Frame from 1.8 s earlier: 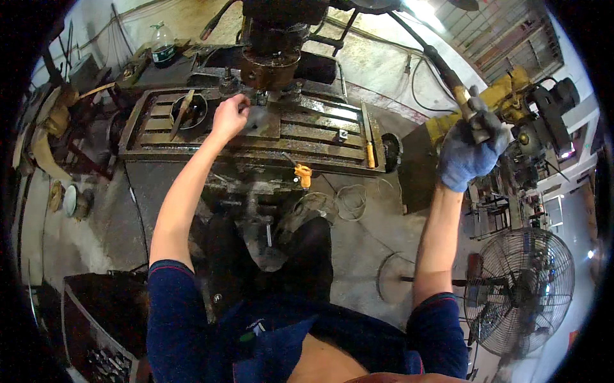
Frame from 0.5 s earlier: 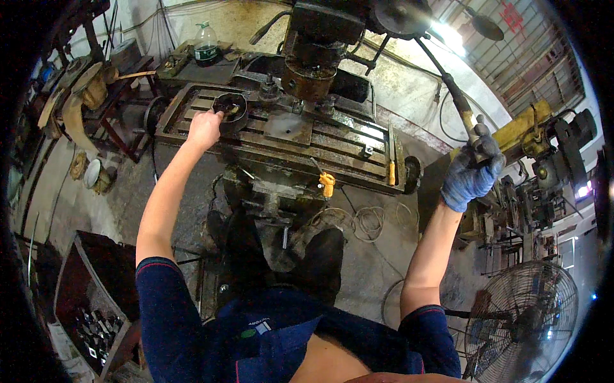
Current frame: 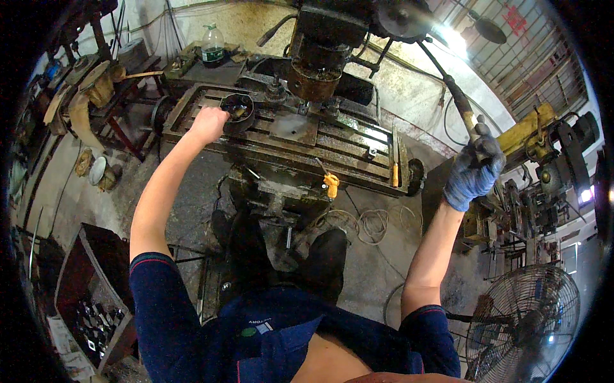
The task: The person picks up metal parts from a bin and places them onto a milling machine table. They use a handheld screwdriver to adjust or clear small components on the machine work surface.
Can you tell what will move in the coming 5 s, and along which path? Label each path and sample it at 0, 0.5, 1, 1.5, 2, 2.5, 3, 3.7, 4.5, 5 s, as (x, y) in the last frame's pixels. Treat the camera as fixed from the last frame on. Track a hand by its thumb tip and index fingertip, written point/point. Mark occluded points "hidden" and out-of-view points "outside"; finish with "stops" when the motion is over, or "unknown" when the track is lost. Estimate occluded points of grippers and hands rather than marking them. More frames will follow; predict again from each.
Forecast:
wooden-handled brush: (233, 113) (225, 112) (208, 124) (271, 112) (289, 110) (278, 113) (228, 105) (230, 109) stops
long machine feed lever: (456, 92) (456, 91) (458, 92) (457, 94) (454, 97) (443, 97) (438, 98) (448, 97) (496, 96) (497, 76)
left hand: (218, 124)/(222, 119) (211, 107)/(210, 112) (189, 126)/(193, 126) (257, 113)/(260, 112) (278, 112)/(278, 111) (265, 116)/(267, 115) (219, 115)/(218, 109) (224, 129)/(222, 116) (188, 104)/(182, 96) (165, 116)/(160, 106)
right hand: (502, 158)/(485, 145) (500, 155)/(486, 138) (503, 156)/(488, 138) (500, 156)/(480, 145) (499, 159)/(477, 156) (483, 161)/(462, 160) (472, 167)/(450, 167) (487, 165)/(466, 159) (514, 150)/(520, 118) (342, 197)/(346, 199)

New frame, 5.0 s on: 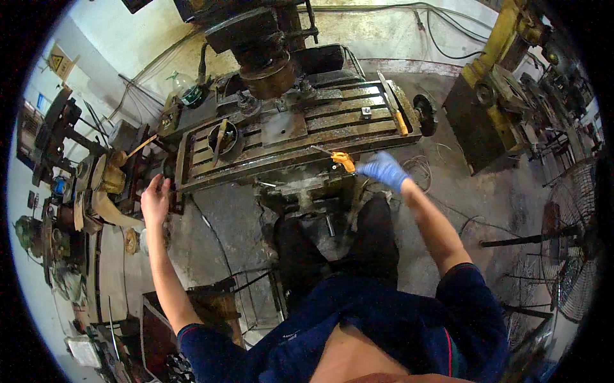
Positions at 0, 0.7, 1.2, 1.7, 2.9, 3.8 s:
yellow air blow gun: (342, 159) (363, 132) (304, 120) (308, 235) (299, 243) (305, 242)
small square metal part: hidden hidden hidden hidden (173, 359) (213, 272)
left hand: (166, 180)/(159, 174) (152, 266)/(147, 254) (152, 281)/(145, 268) (207, 298)/(209, 280) (176, 356)/(173, 365) (199, 273)/(205, 262)
right hand: (356, 170)/(364, 169) (351, 155)/(359, 138) (308, 135)/(325, 128) (326, 249)/(337, 241) (312, 266)/(309, 251) (318, 263)/(312, 250)

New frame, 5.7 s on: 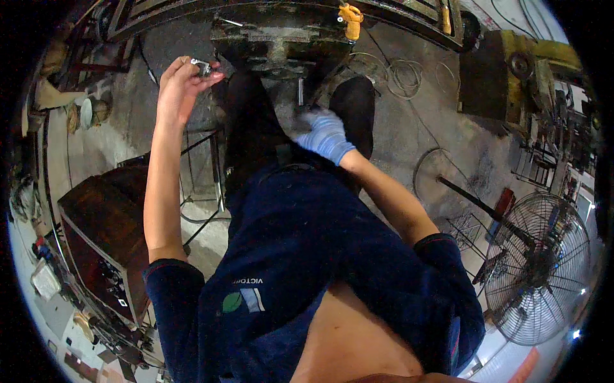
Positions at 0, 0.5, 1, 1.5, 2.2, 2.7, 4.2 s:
small square metal part: (201, 67) (205, 80) (206, 89) (215, 84) (256, 13) outside outside
left hand: (194, 62)/(194, 67) (195, 69)/(199, 73) (199, 71)/(204, 77) (213, 76)/(209, 78) (258, 19)/(254, 9) outside outside
right hand: (291, 131)/(293, 122) (284, 148)/(276, 129) (323, 119)/(301, 123) (313, 136)/(313, 127) (365, 98)/(366, 96) (387, 123)/(387, 121) unknown

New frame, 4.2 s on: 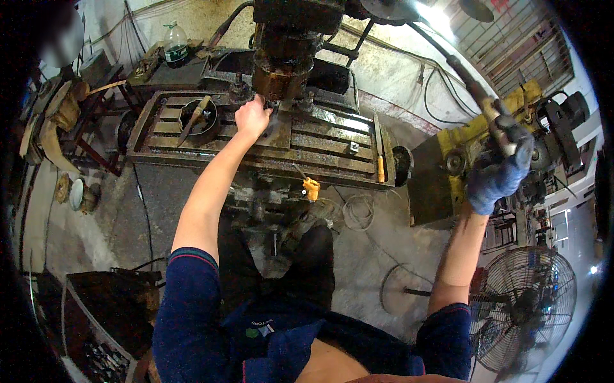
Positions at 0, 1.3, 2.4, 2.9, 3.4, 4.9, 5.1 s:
long machine feed lever: (470, 82) (467, 91) (487, 80) (469, 86) (468, 85) (446, 104) (444, 103)
small square metal part: (271, 107) (252, 114) (269, 105) (269, 105) (268, 104) hidden hidden
left hand: (270, 110)/(258, 102) (256, 120)/(251, 111) (270, 111)/(260, 106) (269, 110)/(259, 107) (270, 111)/(258, 106) (61, 264)/(55, 246) (61, 324)/(54, 315)
right hand: (524, 143)/(509, 128) (487, 137)/(497, 132) (529, 118)/(524, 107) (499, 132)/(513, 123) (511, 137)/(502, 122) (461, 140)/(463, 132) (453, 133)/(459, 133)

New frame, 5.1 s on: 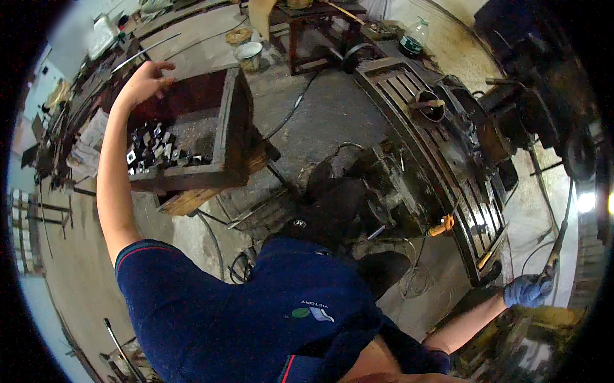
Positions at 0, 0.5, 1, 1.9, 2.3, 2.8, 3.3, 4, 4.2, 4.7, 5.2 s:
yellow air blow gun: (444, 225) (444, 225) (444, 225) (444, 225) (444, 225) (442, 219) (466, 206) (467, 210) (442, 234) (462, 217) (454, 220)
long machine feed lever: (557, 247) (559, 235) (572, 233) (596, 232) hidden hidden hidden hidden hidden hidden hidden
small square metal part: hidden hidden (151, 96) (422, 160) (410, 152) (387, 153) (382, 167) (399, 177) (415, 185) (456, 154) (464, 150)
left hand: (171, 80)/(173, 70) (151, 130)/(143, 122) (152, 92)/(150, 91) (425, 156)/(429, 156) (409, 155)/(414, 146) (385, 157)/(392, 149) (380, 167)/(388, 158) (404, 169)/(403, 167) (423, 179)/(421, 175) (452, 155)/(453, 150) (459, 154)/(462, 150)
right hand: (546, 273)/(548, 276) (548, 273)/(549, 274) (556, 281)/(558, 272) unknown

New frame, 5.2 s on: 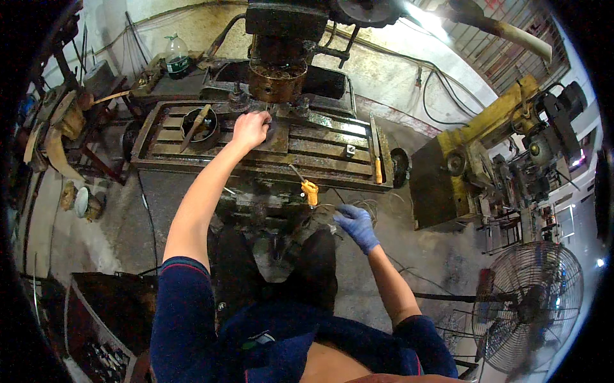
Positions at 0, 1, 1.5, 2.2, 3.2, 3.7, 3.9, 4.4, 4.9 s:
wooden-handled brush: (195, 127) (195, 127) (195, 127) (195, 127) (193, 126) (247, 111) (260, 113) (259, 120) (260, 131)
long machine feed lever: (491, 26) (484, 59) (455, 73) (443, 86) (438, 79) (437, 79) (436, 84) (427, 87) (419, 92)
left hand: (266, 127)/(267, 120) (270, 117)/(261, 113) (271, 117)/(257, 113) (267, 117)/(261, 111) (188, 143)/(185, 128) (237, 117)/(238, 114) (247, 118)/(247, 115) (246, 125)/(248, 122) (243, 137)/(248, 133)
right hand: (336, 215)/(338, 208) (556, 99)/(536, 71) (520, 130)/(495, 112) (493, 148)/(476, 130) (493, 141)/(473, 129) (495, 143)/(473, 131) (491, 146)/(469, 135) (471, 154)/(452, 147) (455, 162)/(436, 157)

